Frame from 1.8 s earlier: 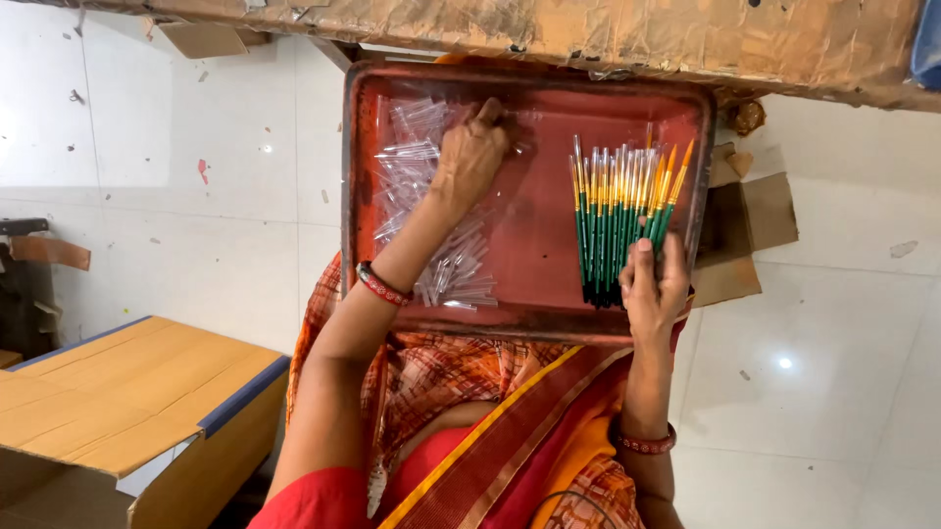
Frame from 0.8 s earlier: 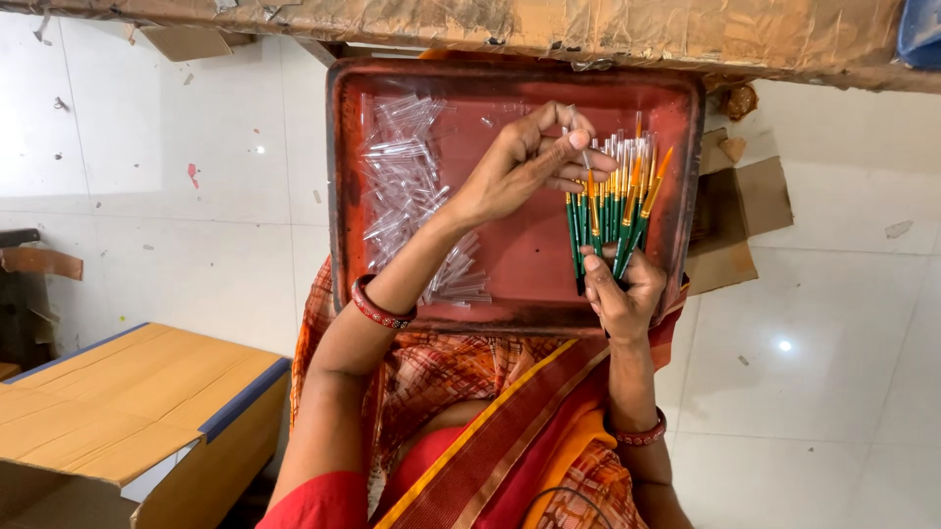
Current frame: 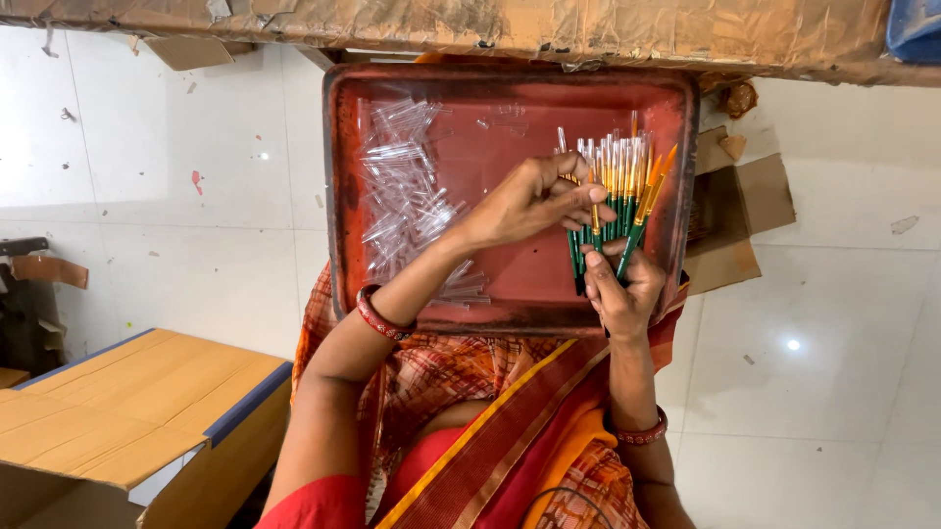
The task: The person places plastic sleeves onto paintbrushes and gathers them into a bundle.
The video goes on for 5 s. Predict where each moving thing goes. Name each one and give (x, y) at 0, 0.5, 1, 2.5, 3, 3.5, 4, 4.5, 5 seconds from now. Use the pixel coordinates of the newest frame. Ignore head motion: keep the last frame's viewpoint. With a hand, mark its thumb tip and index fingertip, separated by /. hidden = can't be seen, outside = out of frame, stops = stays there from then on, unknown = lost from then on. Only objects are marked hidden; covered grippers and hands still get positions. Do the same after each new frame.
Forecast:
small bunch of green paintbrushes: (620, 235) (651, 220) (638, 226) (582, 224) (587, 219) (585, 218) (587, 212) (589, 209) (589, 201)
left hand: (591, 190)/(598, 196) (508, 144)/(507, 124) (529, 145)/(502, 116) (522, 137)/(511, 127) (492, 59)/(503, 26) (524, 93)/(508, 43) (521, 111)/(503, 39) (508, 101)/(511, 51) (489, 100)/(544, 81)
right hand: (595, 254)/(590, 258) (631, 224)/(636, 217) (615, 234)/(614, 230) (557, 241)/(552, 235) (562, 233)/(559, 228) (561, 231)/(558, 225) (563, 226)/(557, 221) (566, 224)/(561, 217) (565, 219)/(559, 212)

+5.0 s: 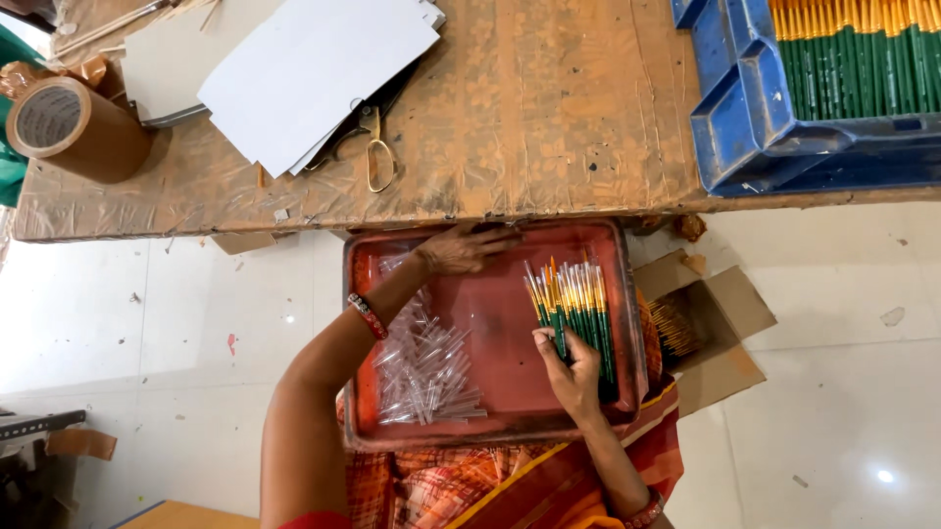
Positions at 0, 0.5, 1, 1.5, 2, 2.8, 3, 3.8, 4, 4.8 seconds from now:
small bunch of green paintbrushes: (557, 322) (560, 320) (568, 330) (570, 327) (588, 342) (572, 349) (569, 353) (572, 353) (596, 346) (565, 354)
clear plastic sleeve: hidden hidden hidden hidden hidden hidden (531, 277) (545, 298) hidden hidden
left hand: (481, 261)/(518, 244) (469, 244)/(477, 237) (461, 220)/(472, 193) (446, 294)/(433, 281) (472, 304)/(470, 303) (516, 305)/(514, 294) (528, 294)/(543, 281) (547, 308)/(546, 302) (540, 321)/(532, 302) (546, 309)/(557, 310)
right hand: (540, 337)/(537, 333) (542, 335)/(539, 331) (548, 345)/(546, 343) (572, 339)/(553, 347) (577, 351)/(568, 350) (565, 363)/(557, 360) (564, 366)/(548, 371) (561, 365)/(553, 367) (574, 346)/(589, 333) (563, 368)/(554, 360)

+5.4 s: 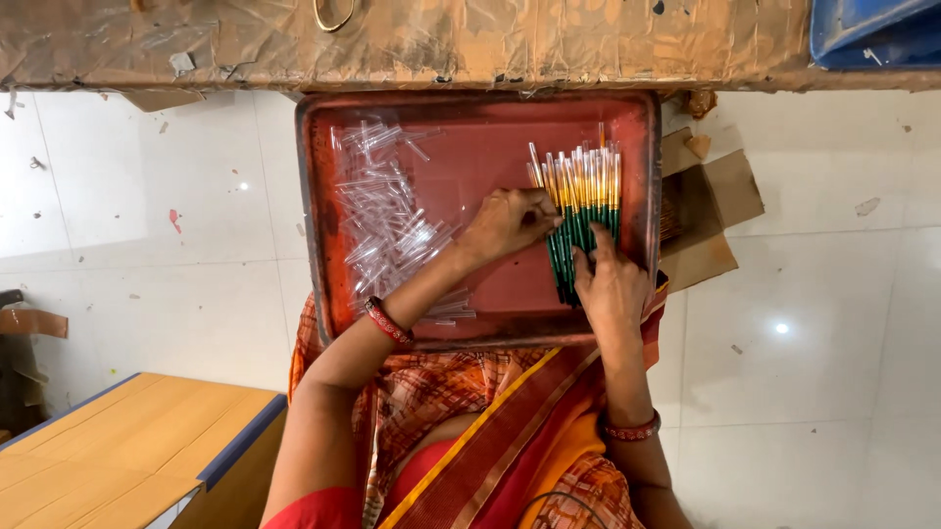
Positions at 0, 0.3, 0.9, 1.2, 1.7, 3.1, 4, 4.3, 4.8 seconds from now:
large bunch of green paintbrushes: hidden hidden outside outside outside outside (579, 198) (544, 241) (531, 240)
left hand: (556, 218)/(550, 217) (556, 245)/(542, 245) (563, 239)/(543, 239) (572, 235)/(552, 233) (578, 236)/(563, 232) (563, 223)/(549, 215) (528, 186)/(549, 144) (572, 238)/(542, 226) (548, 225)/(541, 215)
right hand: (579, 250)/(595, 224) (608, 243)/(629, 212) outside outside outside unknown

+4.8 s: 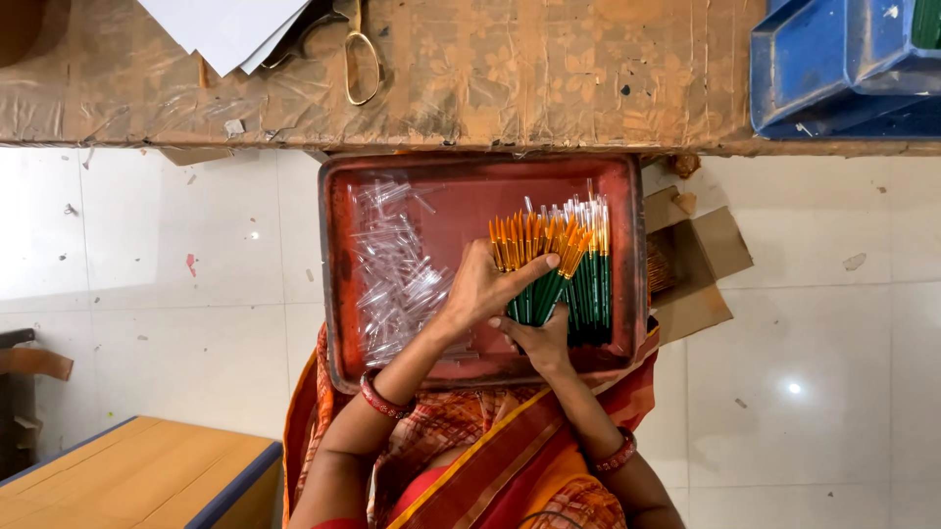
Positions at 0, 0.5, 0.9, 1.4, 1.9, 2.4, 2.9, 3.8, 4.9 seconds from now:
large bunch of green paintbrushes: (535, 276) (595, 268) (628, 281) (612, 300) (609, 306) (617, 285) (606, 306) (630, 277) (602, 297)
clear plastic sleeve: hidden hidden hidden (524, 206) (533, 227) hidden hidden hidden hidden
left hand: (550, 261)/(544, 253) (480, 224)/(470, 196) (431, 203)/(431, 198) (516, 219)/(529, 206) (525, 227)/(540, 224) (515, 246)/(509, 229) (511, 211)/(537, 205) (404, 206)/(407, 207) (523, 239)/(539, 236)
right hand: (493, 318)/(509, 318) (548, 283)/(552, 282) (583, 287)/(593, 265) (557, 313)/(557, 304) (549, 317)/(553, 307) (574, 290)/(580, 297) (552, 318)/(558, 310) (595, 284)/(601, 292) (548, 313)/(552, 305)

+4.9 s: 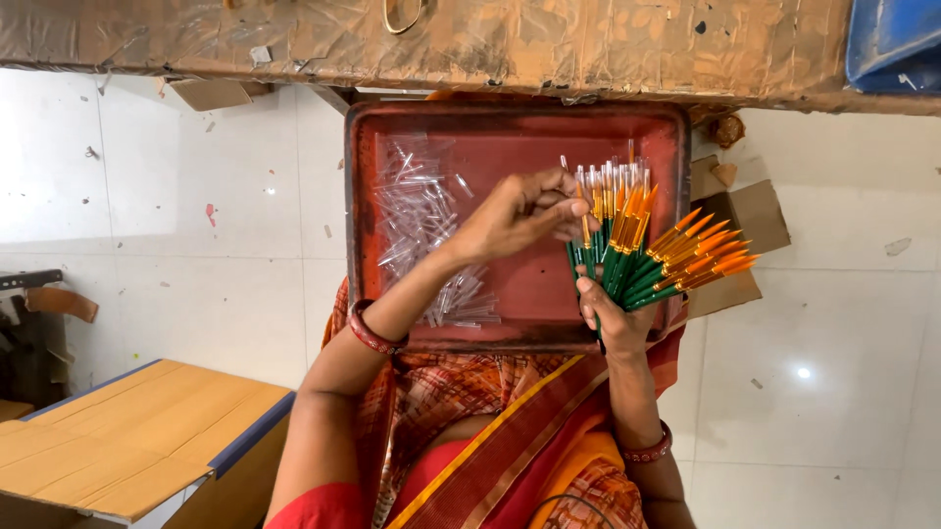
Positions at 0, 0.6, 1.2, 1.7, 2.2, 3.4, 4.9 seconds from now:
large bunch of green paintbrushes: (647, 264) (645, 254) (634, 278) (634, 265) (634, 234) (641, 271) (640, 264)
clear plastic sleeve: hidden hidden (564, 159) (579, 180) hidden hidden hidden
left hand: (572, 197)/(588, 195) (563, 188)/(566, 178) (553, 132)/(563, 128) (582, 183)/(582, 173) (477, 232)/(458, 222) (536, 148)/(558, 146) (572, 194)/(581, 197)
right hand: (585, 278)/(590, 271) (600, 258)/(602, 250) (587, 278)/(595, 268) (587, 271)/(591, 267) (618, 237)/(634, 246) (581, 280)/(594, 266) (584, 270)/(593, 261)

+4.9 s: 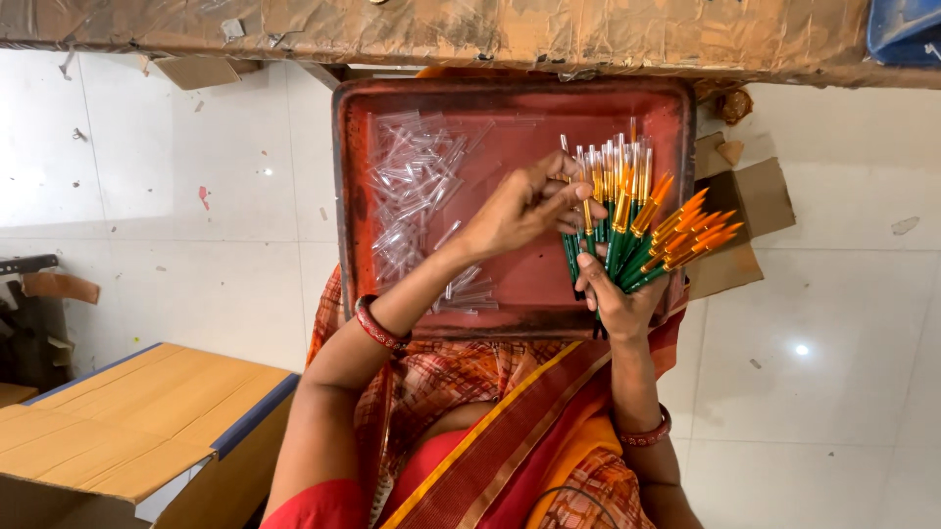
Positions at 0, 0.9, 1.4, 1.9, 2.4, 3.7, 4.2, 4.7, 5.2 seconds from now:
large bunch of green paintbrushes: (644, 250) (641, 251) (601, 248) (649, 232) (621, 233) (643, 226) (636, 255) (624, 242) (663, 225)
clear plastic sleeve: hidden hidden hidden hidden hidden hidden (562, 147) (593, 185) hidden
left hand: (575, 178)/(585, 181) (555, 145)/(580, 141) (574, 196)/(569, 194) (493, 141)/(502, 132) (482, 174)/(482, 170) (564, 190)/(550, 181) (556, 152)/(581, 147) (591, 203)/(578, 205) (477, 140)/(474, 142)
right hand: (587, 256)/(595, 247) (588, 260)/(595, 252) (590, 249)/(598, 243) (614, 240)/(609, 232) (583, 248)/(572, 242) (609, 234)/(613, 222) (588, 264)/(590, 253) (597, 253)/(601, 251) (629, 232)/(631, 220)

